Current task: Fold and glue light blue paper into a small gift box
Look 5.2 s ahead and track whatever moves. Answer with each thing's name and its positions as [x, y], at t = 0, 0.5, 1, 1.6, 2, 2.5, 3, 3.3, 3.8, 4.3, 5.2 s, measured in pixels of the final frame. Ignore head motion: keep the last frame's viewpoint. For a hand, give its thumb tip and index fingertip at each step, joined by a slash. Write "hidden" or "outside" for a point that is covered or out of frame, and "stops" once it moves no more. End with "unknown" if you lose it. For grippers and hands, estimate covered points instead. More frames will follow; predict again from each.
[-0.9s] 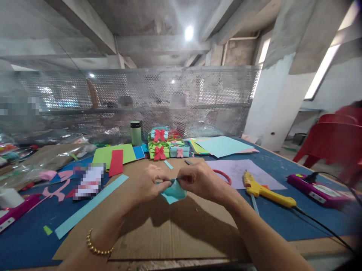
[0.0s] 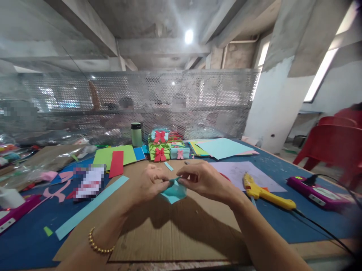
yellow hot glue gun: [258, 191] [258, 191] [252, 186] [207, 213] [205, 213] [206, 213] [209, 212] [208, 212] [210, 211] [242, 189] [241, 188]
right hand: [182, 178]/[178, 180] [263, 187]/[258, 190] [257, 192]/[253, 189] [223, 228]/[208, 209] [221, 228]/[205, 207] [221, 226]/[205, 208] [224, 226]/[210, 210] [224, 224]/[210, 208] [227, 226]/[211, 208] [249, 196]/[243, 190] [184, 181]/[185, 189]

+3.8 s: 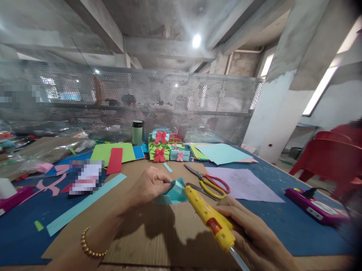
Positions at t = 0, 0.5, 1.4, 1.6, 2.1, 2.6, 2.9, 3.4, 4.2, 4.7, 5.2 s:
light blue folded paper box: [174, 194] [176, 196] [178, 201] [178, 201] [178, 204] [178, 207] [178, 207] [179, 208] [178, 210] [177, 199] [177, 197]
yellow hot glue gun: [211, 218] [242, 197] [259, 210] stops
left hand: [173, 184]/[172, 191] [176, 187]/[174, 192] [175, 190]/[172, 198] [175, 190]/[171, 197] [175, 193]/[174, 200] [176, 194]/[171, 202] [175, 193]/[171, 203] [176, 194]/[171, 204] [176, 192]/[171, 203] [174, 188]/[169, 199] [172, 186]/[168, 197]
right hand: [228, 234]/[211, 214] [248, 204]/[242, 197] [186, 184]/[185, 192] [184, 186]/[184, 191] [182, 192]/[184, 195] [182, 194]/[185, 197] [181, 193]/[185, 198] [187, 193]/[187, 197] [190, 194]/[193, 200] [188, 185]/[186, 189] [186, 180]/[188, 185]

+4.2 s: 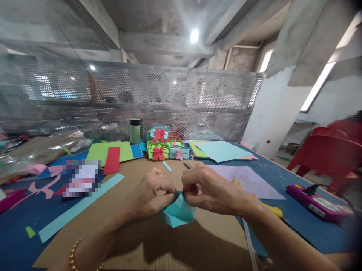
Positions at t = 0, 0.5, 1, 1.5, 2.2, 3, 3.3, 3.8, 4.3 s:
light blue folded paper box: [179, 212] [178, 200] [178, 198] [174, 194] [174, 195] [173, 193] [168, 191] [166, 192] [176, 192]
left hand: [176, 193]/[171, 204] [174, 189]/[169, 200] [172, 187]/[168, 198] [173, 184]/[171, 191] [174, 185]/[174, 191] [173, 184]/[173, 190] [173, 182]/[170, 189] [170, 182]/[169, 186] [178, 186]/[181, 183]
right hand: [191, 195]/[195, 201] [189, 185]/[187, 189] [187, 180]/[189, 186] [209, 174]/[195, 172] [199, 171]/[201, 179] [202, 165]/[208, 173] [209, 158]/[219, 178] unknown

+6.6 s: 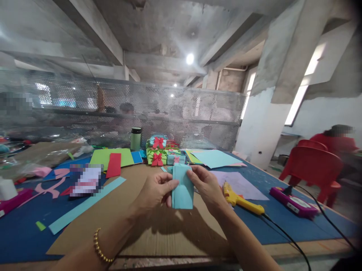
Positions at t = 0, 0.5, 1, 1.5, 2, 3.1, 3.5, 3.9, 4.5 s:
light blue folded paper box: [182, 187] [183, 187] [169, 170] [169, 164] [169, 165] [169, 166] [169, 167] [168, 168] [175, 174]
left hand: [182, 180]/[179, 186] [181, 180]/[174, 192] [169, 166]/[164, 176] [169, 165]/[165, 176] [175, 172]/[172, 180] [175, 173]/[173, 184] stops
right hand: [187, 170]/[186, 174] [189, 167]/[185, 171] [180, 186]/[179, 190] [178, 180]/[178, 186] [178, 181]/[180, 188] [178, 182]/[182, 190] [184, 181]/[181, 189] [179, 181]/[181, 191] [184, 177]/[185, 190]

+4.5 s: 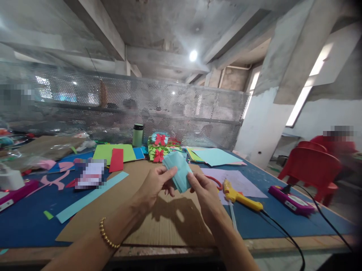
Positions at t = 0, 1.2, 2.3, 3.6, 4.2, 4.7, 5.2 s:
light blue folded paper box: [178, 170] [178, 192] [175, 174] [168, 170] [163, 186] [163, 186] [166, 173]
long light blue paper strip: [94, 195] [94, 195] [94, 195] [94, 195] [94, 195] [105, 188] [148, 208]
left hand: [180, 169]/[177, 179] [184, 175]/[181, 179] [175, 169]/[173, 169] [165, 167]/[163, 165] [157, 168]/[153, 163] [114, 194]/[113, 194] [146, 211]/[156, 210]
right hand: [187, 173]/[187, 186] [183, 172]/[179, 175] [179, 168]/[178, 168] [181, 165]/[179, 161] [189, 154]/[193, 166] [176, 213]/[163, 213] [176, 173]/[176, 180]

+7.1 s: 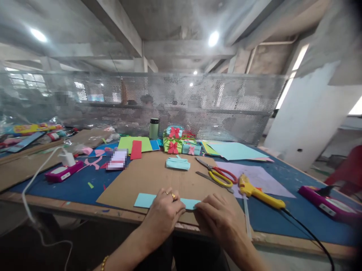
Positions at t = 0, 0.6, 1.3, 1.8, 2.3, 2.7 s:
left hand: [183, 207]/[184, 212] [173, 207]/[174, 214] [173, 199]/[173, 207] [173, 201]/[172, 206] [172, 202]/[172, 204] [172, 204]/[172, 204]
right hand: [200, 208]/[196, 212] [196, 209]/[195, 214] [194, 202]/[196, 210] [195, 202]/[196, 210] [196, 203]/[196, 207] [192, 210]/[187, 214]

